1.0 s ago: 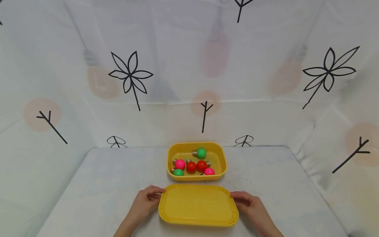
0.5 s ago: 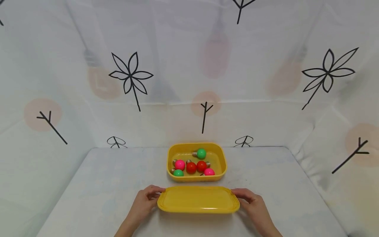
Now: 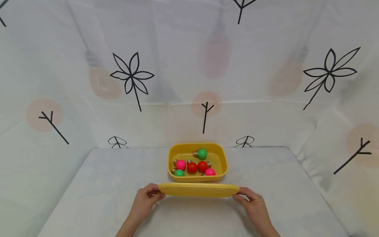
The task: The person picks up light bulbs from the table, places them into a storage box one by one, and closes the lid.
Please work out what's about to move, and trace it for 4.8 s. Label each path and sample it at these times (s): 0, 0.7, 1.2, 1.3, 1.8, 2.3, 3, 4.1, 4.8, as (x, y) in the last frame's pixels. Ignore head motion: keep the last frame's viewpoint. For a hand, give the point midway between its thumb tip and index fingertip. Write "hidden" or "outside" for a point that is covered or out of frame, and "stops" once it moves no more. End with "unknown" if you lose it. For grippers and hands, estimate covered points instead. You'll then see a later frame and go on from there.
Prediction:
yellow plastic lid: (199, 190) (200, 184) (199, 182) (199, 181) (199, 181) (200, 181) (200, 181) (200, 178) (199, 175)
left hand: (169, 192) (171, 191) (171, 189) (171, 189) (171, 188) (172, 188) (172, 186) (175, 191) (177, 191)
right hand: (238, 194) (239, 191) (240, 189) (239, 188) (239, 188) (239, 188) (239, 187) (232, 192) (230, 191)

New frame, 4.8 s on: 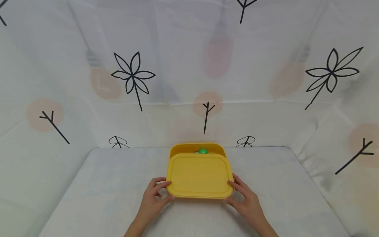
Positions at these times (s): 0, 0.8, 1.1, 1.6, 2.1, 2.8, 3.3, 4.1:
yellow plastic lid: (200, 175) (199, 169) (200, 166) (199, 163) (199, 162) stops
left hand: (178, 191) (182, 183) (183, 180) (183, 177) (183, 175) (183, 173) (182, 171) (182, 168)
right hand: (231, 191) (228, 185) (228, 182) (228, 178) (227, 174) (226, 172) (226, 171) (226, 168)

